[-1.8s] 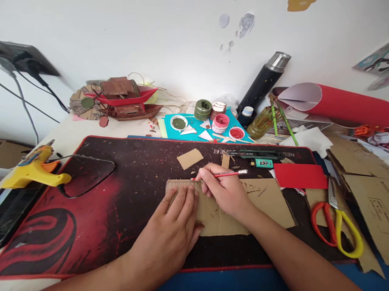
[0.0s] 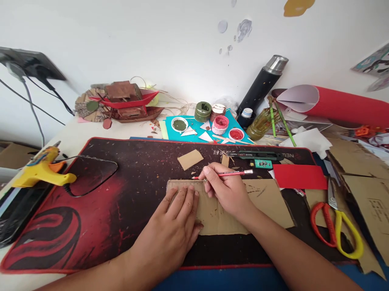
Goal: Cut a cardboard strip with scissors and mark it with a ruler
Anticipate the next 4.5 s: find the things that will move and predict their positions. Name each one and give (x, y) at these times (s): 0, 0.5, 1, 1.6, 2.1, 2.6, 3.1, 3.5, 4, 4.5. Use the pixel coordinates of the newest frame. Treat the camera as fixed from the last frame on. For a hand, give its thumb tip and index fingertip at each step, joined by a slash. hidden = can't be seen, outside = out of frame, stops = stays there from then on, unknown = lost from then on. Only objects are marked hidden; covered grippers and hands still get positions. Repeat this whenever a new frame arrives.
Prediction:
red pencil: (222, 175) (229, 173) (228, 171) (231, 164) (240, 168) (233, 196) (224, 203) (225, 195) (243, 176) (237, 176)
clear plastic ruler: (199, 187) (201, 186) (202, 188) (203, 189) (206, 195) (204, 204) (196, 206) (197, 201) (205, 200) (205, 200)
left hand: (203, 223)/(200, 195) (202, 221)/(200, 195) (208, 231)/(198, 195) (210, 228)/(201, 199) (204, 223)/(203, 205) (202, 211)/(190, 198) (192, 205)/(190, 209) (187, 204)/(188, 209) (151, 159)/(138, 177) (161, 167)/(153, 173)
right hand: (203, 166)/(200, 181) (211, 165)/(206, 179) (212, 163)/(207, 176) (213, 154)/(208, 169) (224, 159)/(214, 167) (208, 190)/(186, 186) (201, 199)/(178, 186) (208, 190)/(181, 186) (223, 162)/(207, 169) (218, 164)/(206, 170)

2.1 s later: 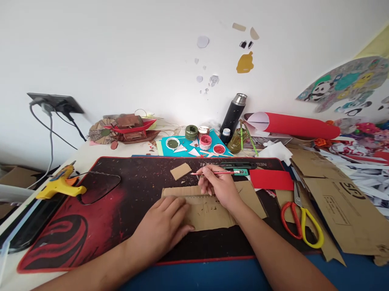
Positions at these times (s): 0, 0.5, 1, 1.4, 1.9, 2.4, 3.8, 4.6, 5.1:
red pencil: (215, 173) (208, 193) (201, 198) (202, 193) (217, 179) (214, 180) (210, 181) stops
clear plastic ruler: (193, 200) (188, 203) (183, 205) (183, 201) (189, 201) (189, 201) (183, 238) (176, 238) (176, 233)
left hand: (191, 222)/(190, 207) (184, 204)/(178, 199) (178, 202)/(177, 207) (175, 202)/(176, 206) (148, 170)/(138, 185) (156, 176)/(149, 182) (160, 192)/(173, 194) (176, 220)/(177, 197) (176, 216)/(179, 197)
right hand: (202, 166)/(197, 175) (188, 188)/(174, 189) (182, 194)/(168, 189) (187, 187)/(170, 188) (200, 168)/(191, 176) (198, 171)/(192, 177) (195, 173)/(190, 179) stops

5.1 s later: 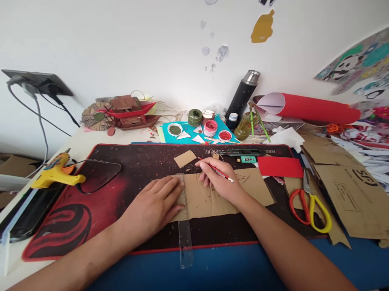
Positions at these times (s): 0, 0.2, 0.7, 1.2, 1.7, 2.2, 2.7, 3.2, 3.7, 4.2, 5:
left hand: (183, 205)/(185, 185) (180, 210)/(183, 187) (181, 211)/(183, 187) (183, 215)/(185, 187) stops
right hand: (199, 162)/(195, 167) (200, 161)/(196, 166) (199, 162)/(196, 167) (198, 163)/(195, 168) (198, 165)/(194, 170) (200, 164)/(194, 169) (200, 164)/(191, 182) (197, 166)/(195, 177) stops

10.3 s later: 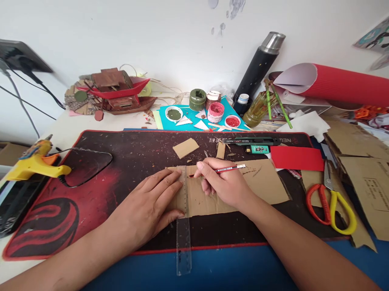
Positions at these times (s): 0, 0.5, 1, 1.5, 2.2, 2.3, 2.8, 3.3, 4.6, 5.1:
right hand: (196, 162)/(196, 178) (195, 162)/(195, 179) (195, 162)/(195, 179) (196, 162)/(195, 178) (195, 169)/(197, 191) (194, 170)/(196, 192) (193, 170)/(195, 191) (199, 161)/(196, 180) (195, 165)/(194, 180) (193, 168)/(193, 184)

